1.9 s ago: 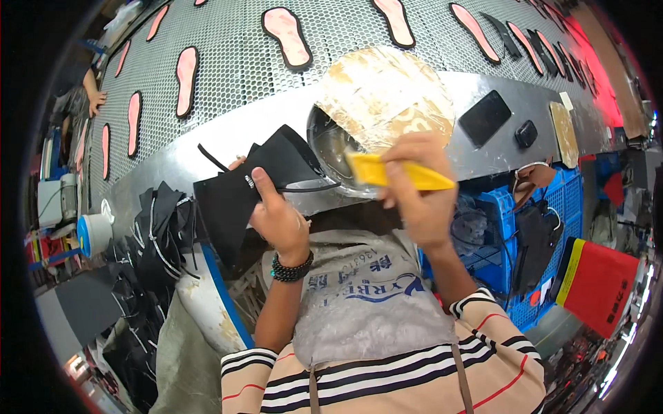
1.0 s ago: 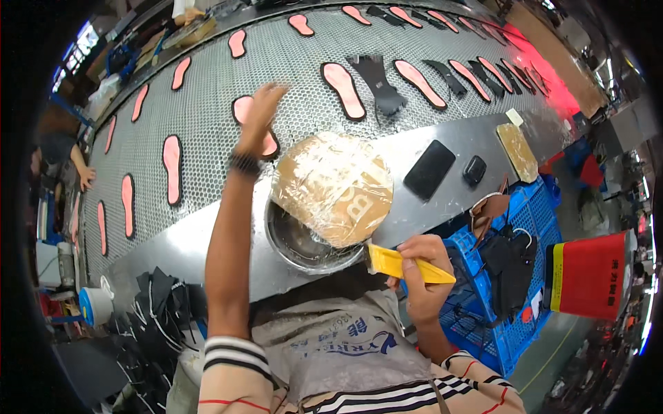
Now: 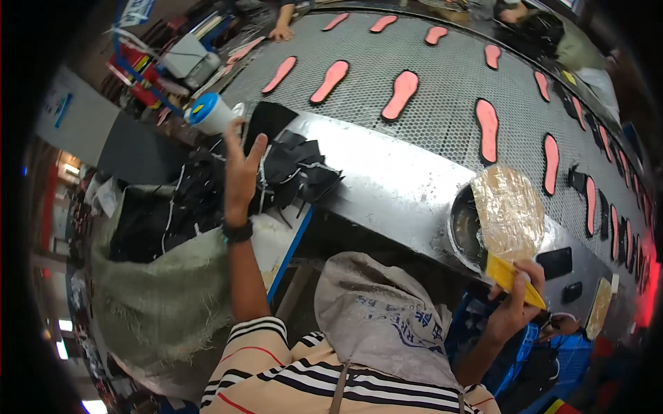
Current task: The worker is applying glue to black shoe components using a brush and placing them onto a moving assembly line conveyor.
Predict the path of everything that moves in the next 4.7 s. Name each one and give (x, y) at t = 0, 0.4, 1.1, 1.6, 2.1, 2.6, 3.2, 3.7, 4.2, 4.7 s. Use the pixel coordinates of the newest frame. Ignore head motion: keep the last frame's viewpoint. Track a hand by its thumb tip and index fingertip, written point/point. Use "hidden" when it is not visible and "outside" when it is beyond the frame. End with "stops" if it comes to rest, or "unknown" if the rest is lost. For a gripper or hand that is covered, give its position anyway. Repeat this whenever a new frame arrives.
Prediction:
yellow glue brush: (513, 280) (482, 253) (465, 242) (469, 241) (479, 250) (460, 241) (445, 268) (447, 252) (500, 284) (482, 275)
black shoe upper piece: (265, 126) (413, 206) (404, 228) (390, 253) (387, 245) (367, 256) (388, 199) (395, 192) (543, 117) (560, 167)
left hand: (263, 137)/(242, 121) (382, 214)/(380, 204) (405, 225)/(403, 213) (406, 247)/(407, 237) (400, 244)/(407, 230) (372, 268)/(371, 246) (383, 207)/(382, 228) (387, 194)/(391, 220) (518, 117)/(516, 115) (250, 182)/(235, 169)
right hand: (519, 271)/(518, 265) (479, 251)/(482, 242) (464, 239)/(465, 232) (458, 253)/(461, 238) (467, 259)/(469, 246) (461, 239)/(463, 233) (444, 267)/(443, 261) (449, 247)/(454, 245) (501, 281)/(504, 277) (495, 272)/(493, 267)

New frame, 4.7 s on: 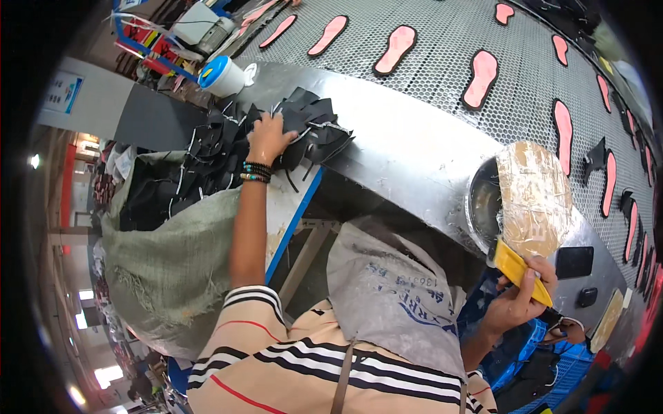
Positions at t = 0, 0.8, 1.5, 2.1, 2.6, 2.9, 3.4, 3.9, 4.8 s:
yellow glue brush: (520, 272) (473, 267) (503, 264) (532, 243) (506, 233) (500, 232) (530, 231) (520, 241) (499, 226)
black shoe upper piece: hidden (296, 163) (461, 263) (439, 246) (441, 219) (440, 214) (439, 227) (436, 242) (387, 236)
left hand: (289, 131)/(274, 116) (260, 89)/(272, 96) (386, 173)/(432, 227) (439, 237)/(445, 242) (444, 204)/(446, 203) (444, 202)/(443, 188) (450, 208)/(450, 212) (451, 228)/(449, 224) (386, 258)/(387, 245)
right hand: (533, 273)/(533, 267) (462, 240)/(455, 224) (475, 245)/(478, 249) (526, 230)/(525, 225) (502, 226)/(503, 219) (498, 224)/(498, 219) (524, 227)/(530, 215) (499, 248)/(505, 233) (493, 221)/(498, 216)

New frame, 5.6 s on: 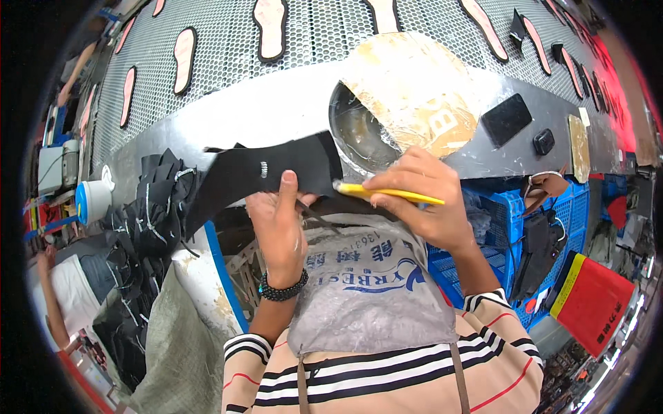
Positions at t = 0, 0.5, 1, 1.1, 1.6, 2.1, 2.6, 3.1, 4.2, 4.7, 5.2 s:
yellow glue brush: (388, 194) (385, 183) (449, 195) (467, 195) (385, 169) (408, 172) (471, 181) (422, 197) (402, 146) (356, 156) (365, 158)
black shoe upper piece: (265, 174) (247, 159) (302, 8) outside (227, 128) (237, 83) outside stops
black shoe upper piece: hidden hidden hidden hidden hidden hidden hidden hidden (219, 243) (277, 192) (282, 189)
left hand: (291, 170)/(293, 178) (276, 140)/(289, 148) (302, 33)/(321, 29) (370, 2)/(382, 4) (234, 130)/(254, 142) (261, 89)/(268, 100) outside (147, 226)/(135, 218) (228, 236)/(222, 225) (280, 184)/(281, 173) (280, 174)/(259, 158)
right hand: (377, 198)/(376, 185) (368, 175)/(366, 169) (441, 185)/(442, 181) (462, 183)/(466, 178) (370, 167)/(381, 158) (397, 169)/(404, 165) (463, 172)/(467, 169) (435, 174)/(422, 191) (392, 146)/(392, 135) (350, 159)/(347, 146) (354, 158)/(351, 146)

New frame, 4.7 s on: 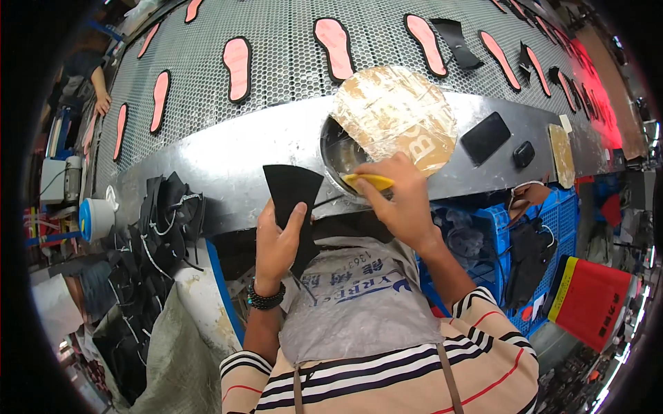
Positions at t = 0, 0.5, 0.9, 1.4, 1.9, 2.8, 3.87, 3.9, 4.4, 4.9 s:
yellow glue brush: (369, 181) (377, 182) (347, 183) (347, 198) (334, 192) (316, 217) (399, 213) (405, 209) (366, 173) (364, 170)
black shoe upper piece: (296, 212) (299, 209) (298, 239) (295, 238) (289, 286) (238, 212) (289, 51) (311, 42) (413, 47) (413, 47)
left hand: (303, 205)/(303, 195) (301, 196)/(279, 181) (307, 220)/(308, 198) (302, 230)/(305, 210) (280, 291)/(291, 257) (240, 209)/(246, 221) (290, 65)/(283, 73) (312, 51)/(304, 54) (278, 76)/(283, 76) (223, 200)/(223, 198)
right hand: (363, 183)/(361, 172) (368, 183)/(366, 173) (339, 191)/(327, 177) (342, 204)/(330, 191) (331, 192)/(329, 182) (312, 218)/(307, 208) (393, 206)/(398, 197) (401, 204)/(406, 195) (372, 176)/(387, 158) (380, 176)/(392, 160)

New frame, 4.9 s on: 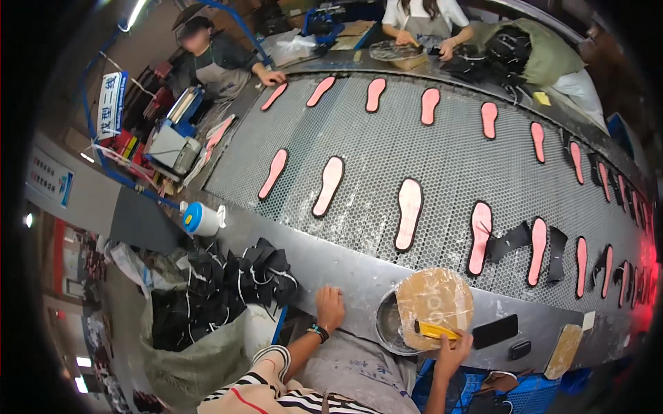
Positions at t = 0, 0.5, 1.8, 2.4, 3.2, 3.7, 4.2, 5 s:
left hand: (339, 296)/(339, 294) (354, 282)/(353, 277) (329, 286)/(333, 285) (340, 287)/(342, 289) (366, 311)/(372, 306) unknown
right hand: (444, 337)/(456, 331) (445, 342)/(454, 339) (424, 411)/(427, 413) (388, 377)/(389, 376) outside/(506, 412) unknown

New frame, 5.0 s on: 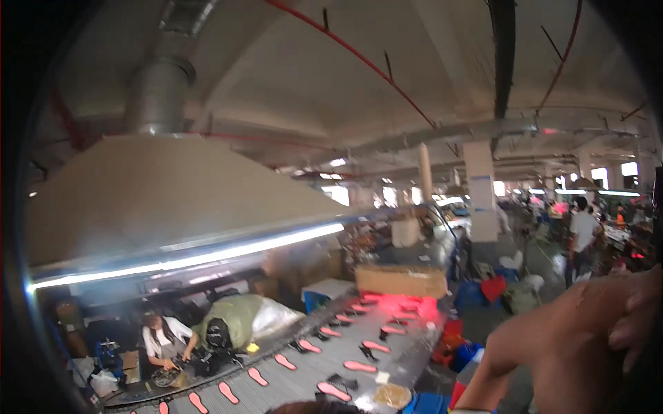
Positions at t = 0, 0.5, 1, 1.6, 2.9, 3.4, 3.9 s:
left hand: (210, 377)/(202, 366) (122, 405)/(116, 398) unknown
right hand: (471, 330)/(469, 315) (391, 406)/(378, 399) unknown

